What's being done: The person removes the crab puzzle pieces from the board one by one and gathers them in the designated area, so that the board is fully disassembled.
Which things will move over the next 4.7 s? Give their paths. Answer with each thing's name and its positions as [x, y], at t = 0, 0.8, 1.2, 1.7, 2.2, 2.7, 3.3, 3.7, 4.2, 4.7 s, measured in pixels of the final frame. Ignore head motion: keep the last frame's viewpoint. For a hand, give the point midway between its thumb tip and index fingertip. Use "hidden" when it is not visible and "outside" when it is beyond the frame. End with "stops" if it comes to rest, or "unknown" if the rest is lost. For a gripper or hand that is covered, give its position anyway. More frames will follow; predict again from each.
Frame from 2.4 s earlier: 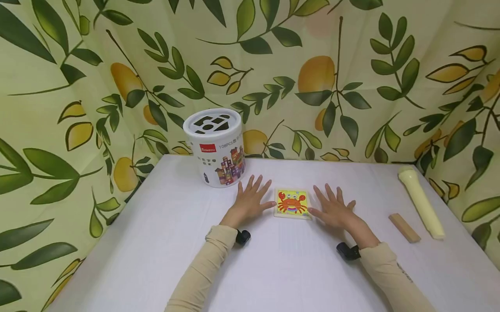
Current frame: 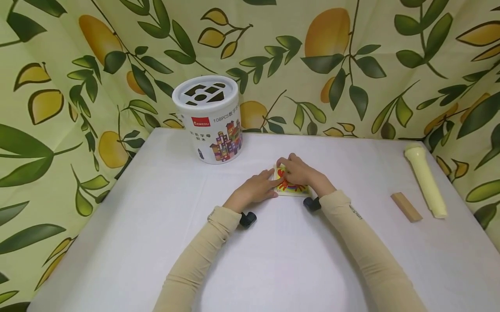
puzzle piece with red crab claw: [281, 172] [281, 173] [280, 172] [280, 173] [282, 171] [288, 167] [320, 171] [320, 172] hidden hidden
right hand: [283, 171] [283, 172] [281, 172] [281, 172] [282, 170] [292, 162] [325, 168] [319, 166] [290, 173] [290, 174]

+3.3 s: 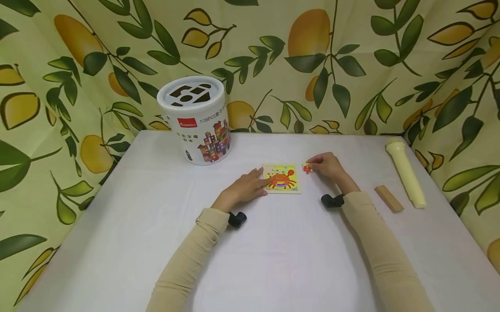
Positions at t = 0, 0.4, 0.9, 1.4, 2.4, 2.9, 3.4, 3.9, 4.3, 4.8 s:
yellow puzzle piece with crab eyes: [281, 171] [281, 171] [279, 170] [280, 169] [297, 161] [323, 167] stops
right hand: [312, 165] [306, 163] [279, 171] [279, 172] [300, 157] [329, 163] [327, 164] [298, 170] [291, 174] [291, 170]

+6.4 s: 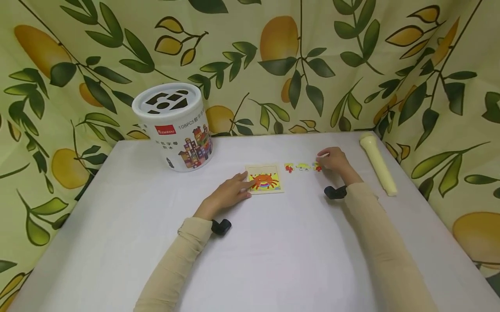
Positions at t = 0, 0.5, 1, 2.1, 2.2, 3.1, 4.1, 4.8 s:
puzzle piece with crab side and legs: [255, 179] [255, 179] [254, 179] [253, 178] [253, 177] [289, 176] hidden hidden
right hand: [320, 159] [265, 170] [256, 176] [258, 174] [258, 174] [295, 174] [265, 170] [266, 170]

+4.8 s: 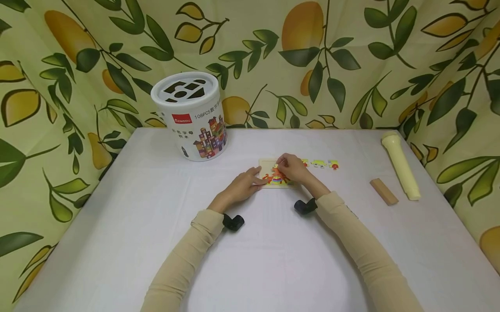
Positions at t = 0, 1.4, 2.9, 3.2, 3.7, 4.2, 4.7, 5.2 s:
puzzle piece with orange crab body: [277, 171] [320, 177] hidden hidden hidden [321, 177] stops
puzzle piece with crab side and legs: [287, 173] [287, 173] [286, 174] [286, 173] [305, 172] [338, 178] stops
right hand: [281, 166] [327, 170] [287, 176] [290, 171] [308, 166] [344, 173] [341, 174] [284, 171]

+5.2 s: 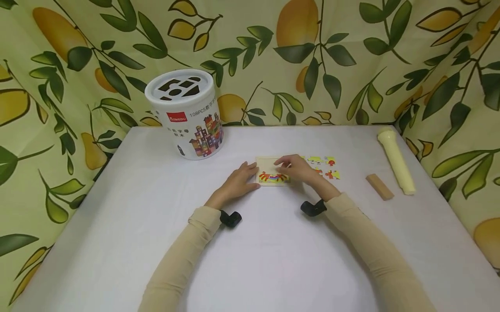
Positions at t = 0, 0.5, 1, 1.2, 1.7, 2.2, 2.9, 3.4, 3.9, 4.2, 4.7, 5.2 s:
corner puzzle piece with crab legs: [263, 178] [264, 178] [264, 177] [264, 176] [265, 174] [301, 178] [302, 186] hidden hidden hidden [303, 186] [303, 186]
puzzle piece with striped crab belly: [273, 179] [273, 179] [273, 179] [273, 179] [273, 179] [273, 179] [273, 179] [273, 179] [273, 178] [273, 178] [281, 177] [320, 186]
right hand: [280, 168] [268, 173] [268, 174] [268, 175] [269, 171] [306, 177] [304, 178] [275, 173] [276, 174] [276, 175] [285, 172] [324, 181]

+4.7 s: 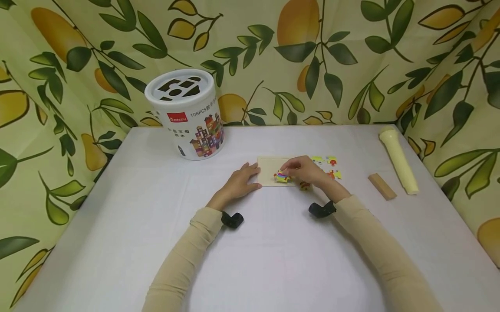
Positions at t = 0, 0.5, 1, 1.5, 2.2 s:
puzzle piece with striped crab belly: [282, 177] [322, 187] [322, 187] hidden hidden
right hand: [286, 172] [326, 181] [324, 183] [288, 176] [288, 177]

